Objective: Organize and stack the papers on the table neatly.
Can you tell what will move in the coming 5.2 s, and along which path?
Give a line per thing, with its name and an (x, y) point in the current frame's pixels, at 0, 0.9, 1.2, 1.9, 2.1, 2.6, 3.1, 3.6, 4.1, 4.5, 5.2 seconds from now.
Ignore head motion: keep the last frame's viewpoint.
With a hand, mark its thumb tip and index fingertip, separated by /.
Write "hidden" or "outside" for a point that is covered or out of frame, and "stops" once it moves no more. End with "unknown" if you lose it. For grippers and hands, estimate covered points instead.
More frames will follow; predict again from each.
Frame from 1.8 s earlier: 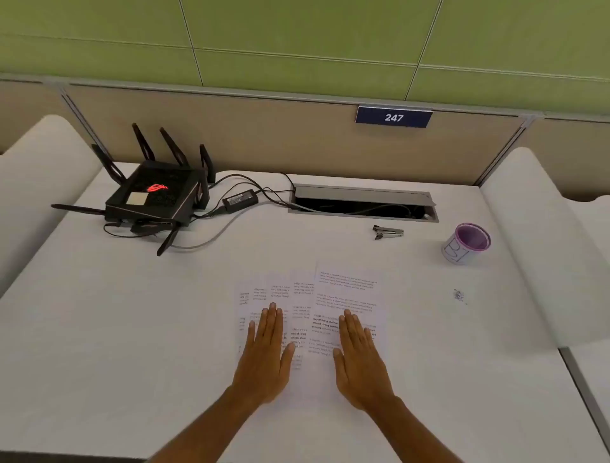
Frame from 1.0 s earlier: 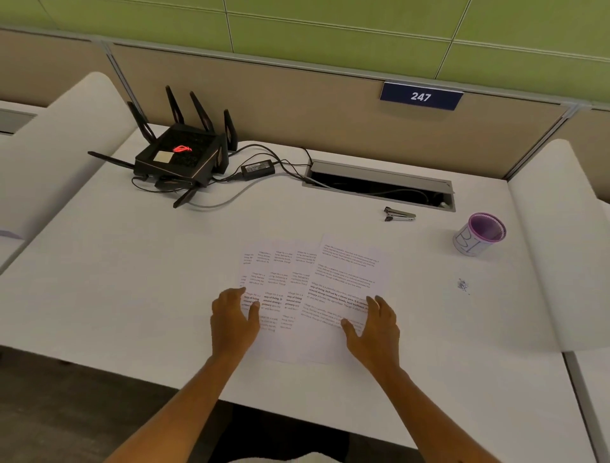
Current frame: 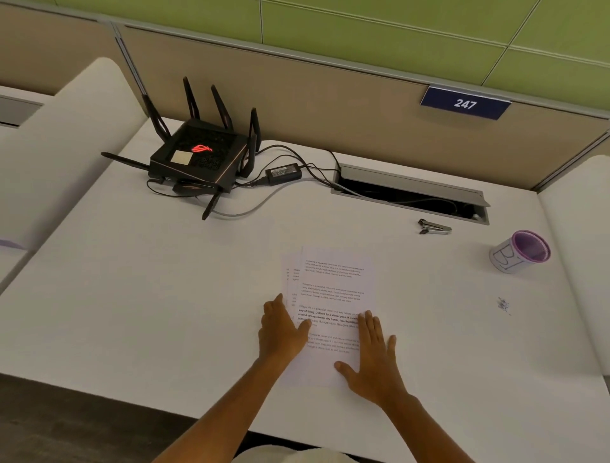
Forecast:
stack of printed white papers: (327, 312) (327, 310) (328, 311) (342, 320) (345, 320) (373, 274) (367, 295) (368, 286) (353, 279) (327, 273) (355, 295)
left hand: (310, 318)/(281, 295) (305, 283)/(293, 270) (306, 299)/(301, 285) (321, 306)/(315, 284) (326, 305)/(322, 287) (339, 269)/(331, 251) (339, 284)/(328, 267) (339, 282)/(324, 263) (325, 280)/(324, 278) (311, 286)/(306, 275) (303, 281)/(298, 269)
right hand: (336, 359)/(365, 314) (335, 358)/(366, 312) (334, 359)/(364, 313) (369, 312)/(375, 302) (373, 319)/(378, 308) (399, 285)/(409, 269) (388, 301)/(402, 284) (386, 300)/(405, 281) (387, 304)/(392, 297) (383, 315)/(381, 299) (411, 305)/(409, 297)

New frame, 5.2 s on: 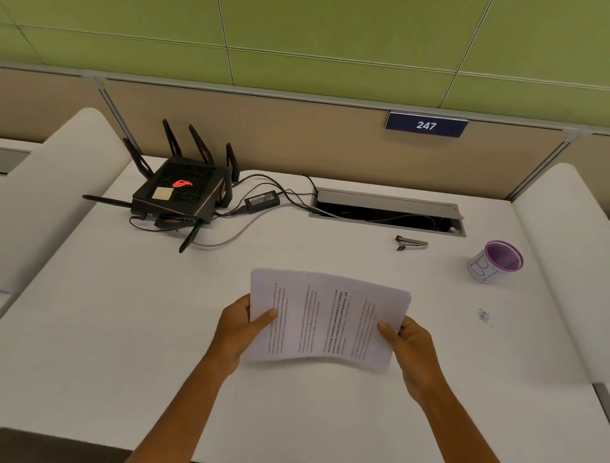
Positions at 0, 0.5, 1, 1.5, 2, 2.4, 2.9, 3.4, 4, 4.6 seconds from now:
stack of printed white papers: (326, 318) (326, 315) (322, 326) (307, 320) (325, 325) (335, 299) (336, 305) (298, 289) (311, 313) (321, 312)
left hand: (274, 307)/(269, 295) (275, 312)/(265, 298) (268, 317)/(269, 313) (264, 338)/(260, 326) (267, 338)/(265, 322) (303, 294)/(295, 277) (310, 305)/(303, 293) (278, 302)/(278, 292) (252, 317)/(253, 305) (271, 318)/(265, 310)
right hand: (382, 324)/(379, 316) (380, 327)/(380, 315) (377, 330)/(375, 324) (361, 324)/(355, 313) (356, 325)/(354, 313) (367, 312)/(363, 298) (359, 317)/(358, 305) (364, 334)/(366, 324) (364, 330)/(366, 318) (370, 327)/(370, 318)

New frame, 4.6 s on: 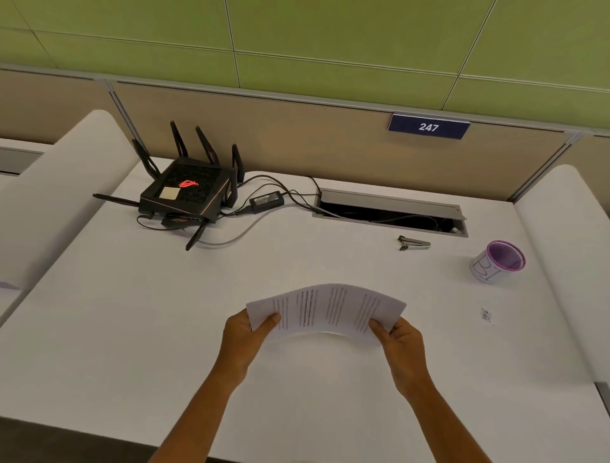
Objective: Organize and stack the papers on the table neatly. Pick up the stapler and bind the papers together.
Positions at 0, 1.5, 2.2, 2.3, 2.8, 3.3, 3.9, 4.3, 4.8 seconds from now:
stack of printed white papers: (325, 308) (335, 346) (332, 351) (331, 351) (334, 343) (330, 347) (321, 354) (316, 361) (313, 364)
small metal stapler: (414, 243) (414, 243) (414, 243) (414, 243) (409, 243) (408, 258) (366, 276) (343, 279) (331, 292)
left hand: (276, 313)/(270, 306) (311, 298)/(317, 298) (311, 292)/(318, 293) (311, 293)/(318, 294) (315, 293)/(324, 293) (312, 296)/(321, 296) (306, 300)/(315, 303) (305, 302)/(311, 308) (308, 306)/(312, 311)
right hand: (373, 323)/(373, 315) (354, 295)/(351, 295) (375, 274)/(377, 269) (392, 270)/(394, 258) (409, 255)/(408, 237) (405, 264)/(408, 252) (368, 258)/(355, 261) (333, 286)/(330, 278) (323, 305)/(318, 289)

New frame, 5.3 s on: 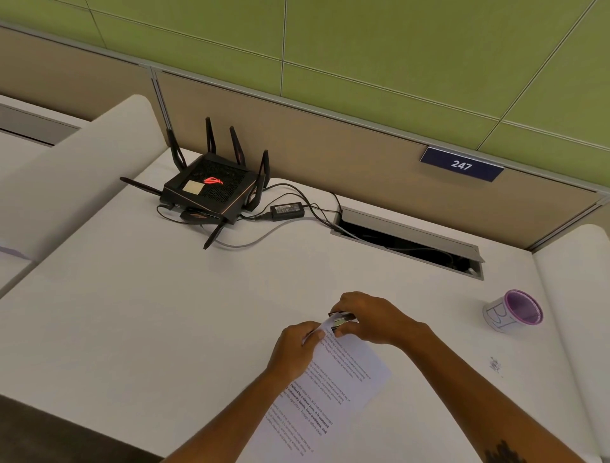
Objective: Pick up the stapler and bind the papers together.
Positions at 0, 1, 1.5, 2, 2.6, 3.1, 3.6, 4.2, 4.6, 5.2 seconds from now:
stack of printed white papers: (315, 393) (312, 391) (321, 394) (312, 390) (329, 373) (335, 368) (349, 341) (352, 349) (342, 356) (324, 330)
small metal stapler: (344, 319) (341, 320) (339, 322) (350, 301) (349, 342) (352, 340) (392, 333) (392, 337) (410, 349) (392, 350)
left hand: (319, 328)/(322, 334) (343, 330)/(337, 313) (340, 326)/(339, 317) (323, 325)/(323, 312) (320, 303)/(321, 303) (339, 306)/(339, 303) (347, 328)/(332, 298) (359, 344)/(344, 302) (326, 333)/(331, 314) (299, 309)/(296, 290)
right hand: (335, 329)/(331, 314) (338, 322)/(335, 320) (339, 322)/(337, 322) (344, 309)/(342, 291) (333, 337)/(335, 332) (327, 336)/(340, 310) (367, 323)/(368, 341) (371, 314)/(354, 321) (379, 333)/(383, 325) (363, 342)/(368, 336)

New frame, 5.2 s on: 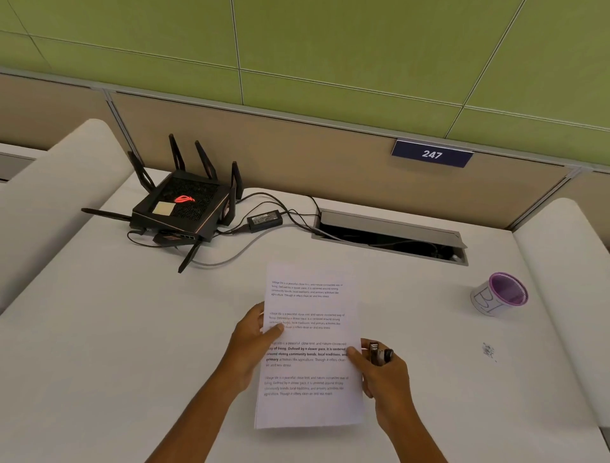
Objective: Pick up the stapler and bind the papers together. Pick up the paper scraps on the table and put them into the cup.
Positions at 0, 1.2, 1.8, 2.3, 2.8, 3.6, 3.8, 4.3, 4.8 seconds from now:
stack of printed white papers: (309, 344) (283, 283) stops
small metal stapler: (380, 354) (325, 290) (327, 292) (330, 291) (346, 287) (419, 271) (416, 266) (415, 265) (421, 268)
left hand: (282, 324)/(278, 304) (259, 278)/(253, 258) (262, 280)/(257, 261) (266, 279)/(261, 262) (276, 291)/(263, 270) (302, 331)/(289, 308) (303, 330)/(289, 310) (308, 327)/(293, 306) (323, 317)/(303, 296)
right hand: (351, 350)/(356, 342) (311, 292)/(318, 289) (315, 293)/(322, 290) (318, 292)/(326, 289) (336, 290)/(342, 280) (418, 280)/(417, 268) (418, 276)/(416, 264) (419, 274)/(415, 261) (412, 291)/(427, 271)

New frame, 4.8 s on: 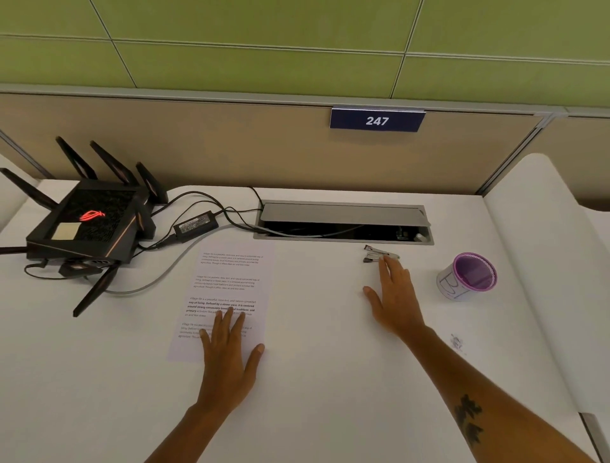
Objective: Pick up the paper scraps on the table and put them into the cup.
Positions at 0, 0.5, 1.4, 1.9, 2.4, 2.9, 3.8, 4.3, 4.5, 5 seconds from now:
small pile of paper scraps: (456, 341) (456, 341) (456, 341) (456, 341) (452, 341) (449, 341) (465, 341) (505, 280) (490, 265) (467, 282)
left hand: (260, 341)/(242, 314) (333, 373)/(312, 328) (374, 393)/(355, 353) (371, 391)/(355, 351) stops
right hand: (369, 287)/(385, 261) (406, 345)/(426, 317) (448, 364)/(482, 345) (449, 385)/(459, 349) (460, 366)/(461, 336) (463, 353)/(450, 343) (474, 348)/(466, 339) (504, 283)/(507, 273) (493, 267)/(495, 260) (493, 265)/(489, 260)

